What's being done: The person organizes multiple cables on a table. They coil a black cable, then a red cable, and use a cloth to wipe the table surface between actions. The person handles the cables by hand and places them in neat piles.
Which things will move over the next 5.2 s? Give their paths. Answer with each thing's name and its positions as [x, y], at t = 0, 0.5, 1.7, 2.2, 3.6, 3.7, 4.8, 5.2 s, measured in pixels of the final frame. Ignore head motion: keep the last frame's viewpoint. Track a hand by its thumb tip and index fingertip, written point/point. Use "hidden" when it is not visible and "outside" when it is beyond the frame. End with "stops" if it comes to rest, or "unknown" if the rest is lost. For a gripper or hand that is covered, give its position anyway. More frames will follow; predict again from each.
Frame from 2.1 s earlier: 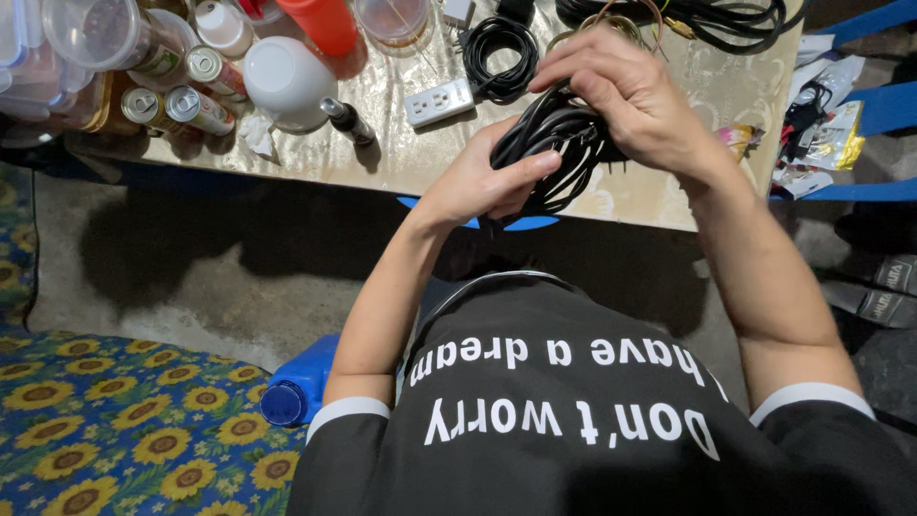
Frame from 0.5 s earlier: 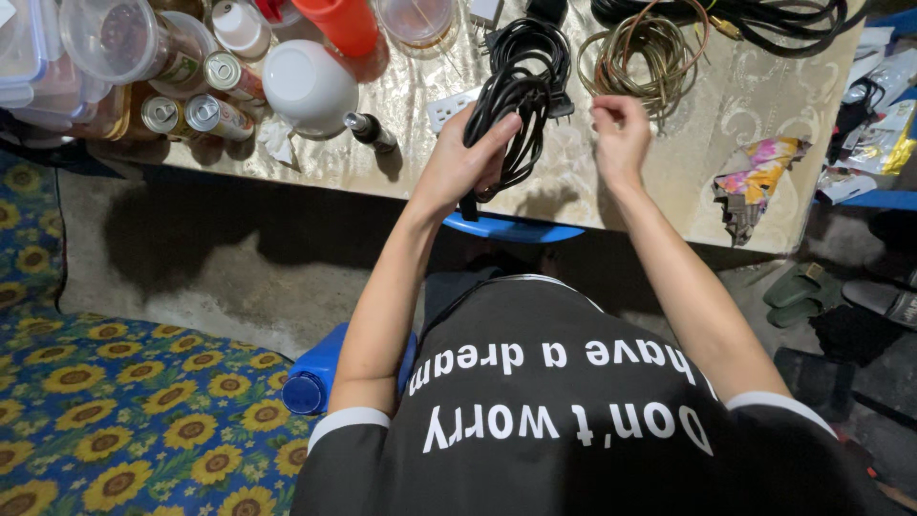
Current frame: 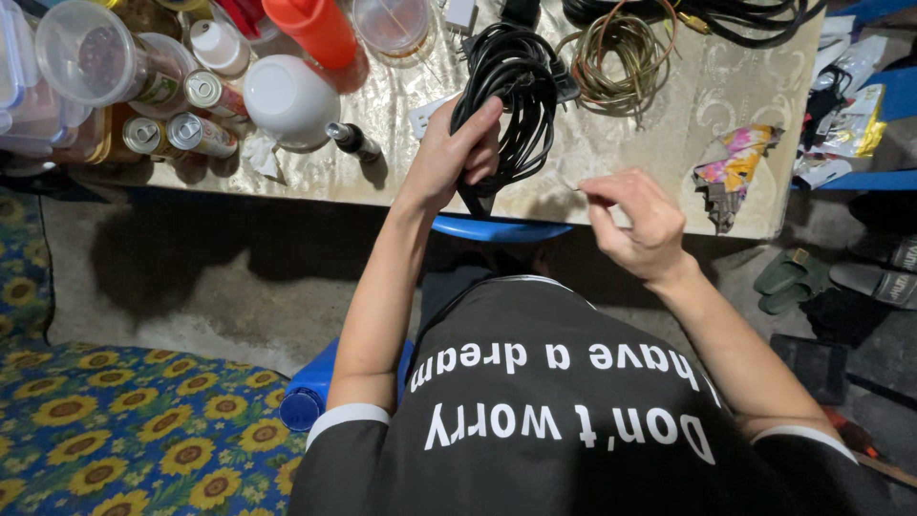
thick black extension cord with black socket: [513, 100] [527, 116] [544, 117] [540, 123] [552, 143] [551, 150] [586, 152] [602, 149]
thin black twist tie: [576, 188] [546, 164] [559, 151] [583, 154] hidden hidden hidden hidden
left hand: [495, 102]/[488, 127] [518, 127]/[516, 135] [563, 161]/[540, 108] [570, 163]/[544, 112] [568, 164]/[550, 147] [570, 169]/[552, 159] [572, 175]/[603, 75] [593, 166]/[576, 126]
right hand: [597, 196]/[592, 184] [569, 170]/[566, 161] [567, 159]/[578, 138] [543, 76]/[553, 59] [606, 175]/[574, 151] [609, 183]/[575, 155] [608, 140]/[619, 125] [629, 113]/[646, 102]

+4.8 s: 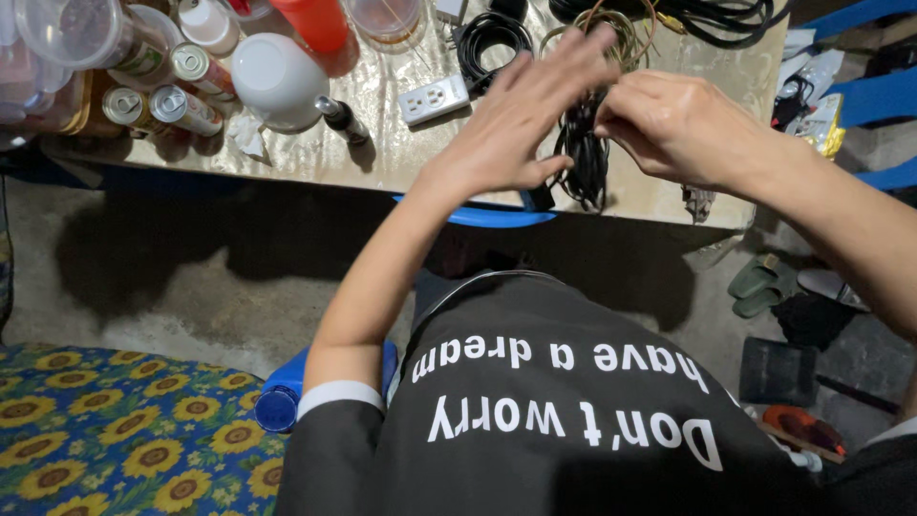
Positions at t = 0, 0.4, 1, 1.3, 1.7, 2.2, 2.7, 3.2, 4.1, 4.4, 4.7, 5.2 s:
thick black extension cord with black socket: [582, 146] [597, 145] [596, 149] [605, 122] [615, 132] [626, 139] [614, 123] [656, 143] outside outside outside outside
left hand: [568, 169]/[600, 70] [588, 162]/[572, 123] [609, 163]/[596, 96] [596, 135]/[588, 107] [578, 131]/[613, 90] [600, 169]/[603, 112] [643, 184]/[622, 136] [654, 168]/[649, 159] outside outside outside [775, 52]/[786, 27]
right hand: [603, 135]/[615, 120] [623, 111]/[640, 100] [611, 127]/[627, 115] [643, 93]/[659, 93] [637, 105]/[659, 102] [659, 99]/[674, 105] [653, 118]/[668, 122] [681, 155]/[686, 105] outside outside outside [772, 80]/[777, 71]

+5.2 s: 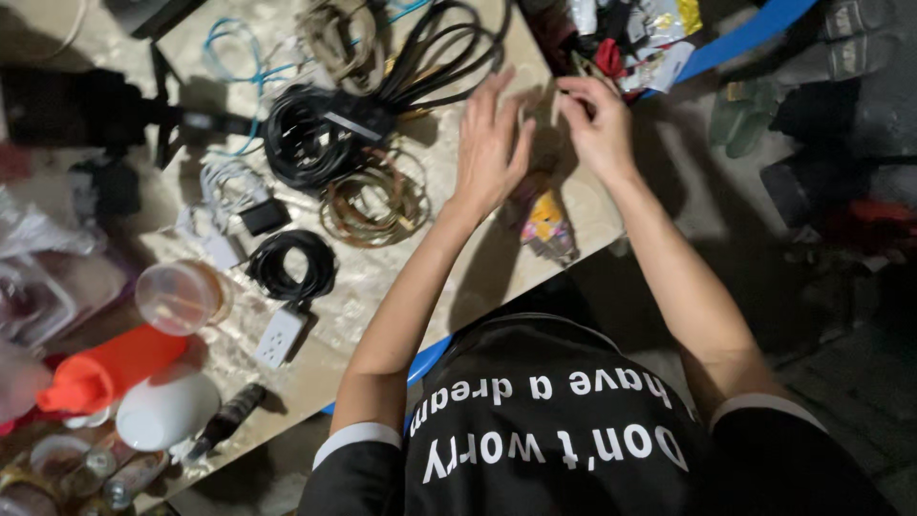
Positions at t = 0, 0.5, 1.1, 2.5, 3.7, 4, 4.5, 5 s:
red cable with black connectors: [609, 57] [609, 57] [621, 75] [466, 309] [366, 468] [371, 372] [373, 405] [357, 376]
thin black twist tie: hidden hidden hidden [534, 207] [438, 298] [441, 230] [434, 256] [449, 222]
left hand: [531, 122]/[527, 89] [574, 118]/[580, 103] [574, 121]/[579, 106] [491, 224]/[487, 199] [429, 302]/[452, 275] [459, 268]/[413, 233] [420, 262]/[433, 237] [437, 273]/[391, 251]
right hand: [567, 102]/[567, 89] [621, 116]/[617, 114] [588, 108]/[594, 99] [546, 204]/[544, 181] [456, 288]/[449, 283] [459, 224]/[462, 216] [453, 245]/[448, 244] [464, 211]/[473, 207]

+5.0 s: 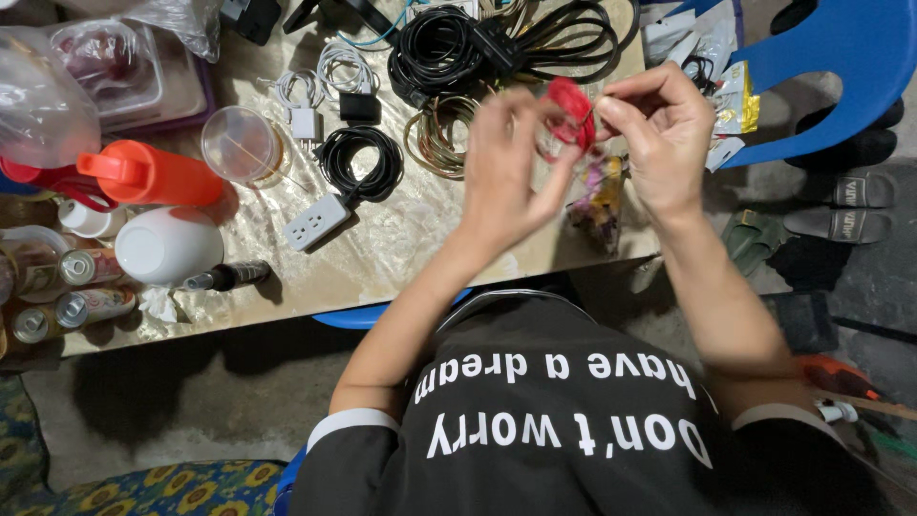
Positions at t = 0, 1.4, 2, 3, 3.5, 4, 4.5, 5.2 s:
red cable with black connectors: [570, 115] [562, 149] [556, 136] [546, 116] [539, 135] [526, 119] [534, 150] [521, 139]
gray cloth with pink and orange print: [598, 201] [598, 201] [598, 201] [598, 201] [598, 194] [588, 220] [552, 241] [508, 208]
thin black twist tie: [593, 105] [579, 124] [596, 139] [588, 105] stops
left hand: [571, 151]/[549, 107] [570, 140]/[564, 116] [545, 124]/[547, 108] [542, 150]/[548, 121] [542, 187]/[525, 172] [506, 157]/[499, 129] [520, 198]/[516, 176] [494, 175]/[512, 153]
right hand: [607, 100]/[618, 94] [587, 126]/[594, 114] [598, 140]/[602, 133] [602, 118]/[614, 99] [592, 194]/[616, 170] [610, 197]/[576, 188] [582, 202]/[550, 198] [519, 235]/[516, 203]

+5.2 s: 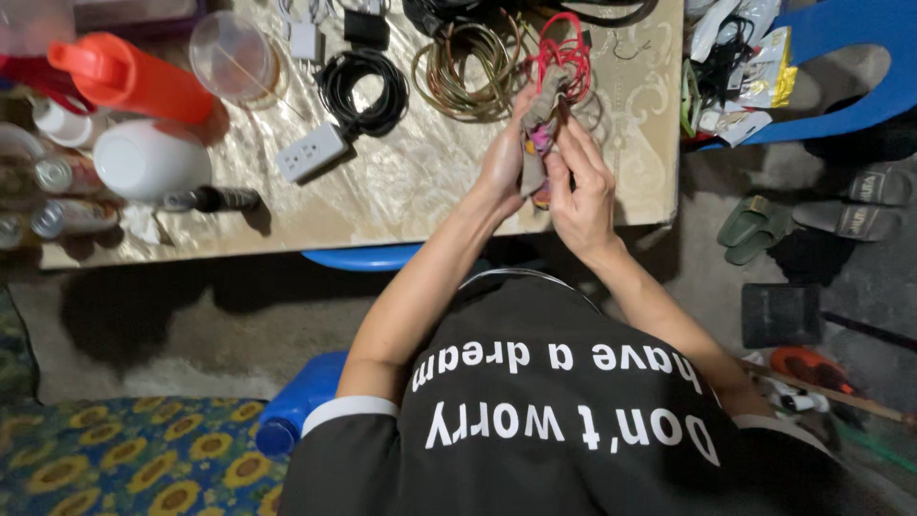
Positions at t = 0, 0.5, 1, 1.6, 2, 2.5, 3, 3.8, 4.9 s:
red cable with black connectors: [563, 60] [544, 73] [530, 81] [461, 92] [456, 107] [471, 110] [497, 110] [500, 118] [513, 104]
gray cloth with pink and orange print: [542, 132] [534, 205] [509, 215] [489, 197] [469, 163] [493, 187] [537, 160] [559, 146] [473, 164]
left hand: [529, 97]/[550, 77] [507, 99]/[531, 81] [490, 74]/[482, 67] [452, 116]/[458, 106] [456, 153]/[466, 136] [479, 151]/[482, 149] [469, 184]/[468, 181] [468, 195]/[472, 176] [430, 235]/[424, 229]
right hand: [553, 156]/[555, 121] [553, 203]/[545, 188] [567, 95]/[538, 93] [494, 226]/[485, 197] [466, 175]/[472, 158] [491, 177]/[486, 176] [556, 139]/[520, 126] [590, 130]/[571, 129] [480, 128]/[462, 134]

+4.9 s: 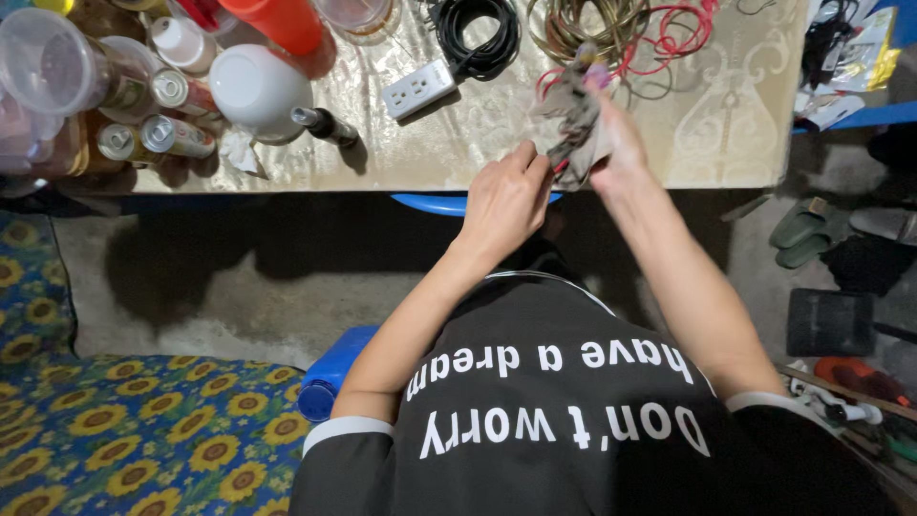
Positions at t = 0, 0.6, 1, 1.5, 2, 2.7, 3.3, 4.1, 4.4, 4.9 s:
red cable with black connectors: [652, 50] [639, 80] [614, 107] [628, 102] [627, 106] [609, 116] [680, 114] [661, 97] [649, 103] [629, 123]
gray cloth with pink and orange print: [576, 122] [547, 133] [623, 88] [562, 148] [550, 132] [638, 80] [618, 88] [562, 132] [629, 83] [686, 60]
left hand: [548, 180]/[542, 173] [534, 165]/[527, 155] [527, 183]/[520, 184] [529, 152]/[525, 148] [541, 177]/[533, 170] [498, 166]/[491, 162] [581, 142]/[579, 137] [552, 157]/[547, 155] [544, 185]/[542, 191] [539, 156]/[543, 166]
right hand: [593, 83]/[572, 88] [561, 112]/[536, 111] [650, 38]/[624, 45] [582, 114]/[548, 111] [564, 110]/[539, 111] [666, 53]/[646, 47] [653, 48]/[624, 51] [587, 100]/[554, 102] [657, 47]/[635, 54] [732, 34]/[706, 23]

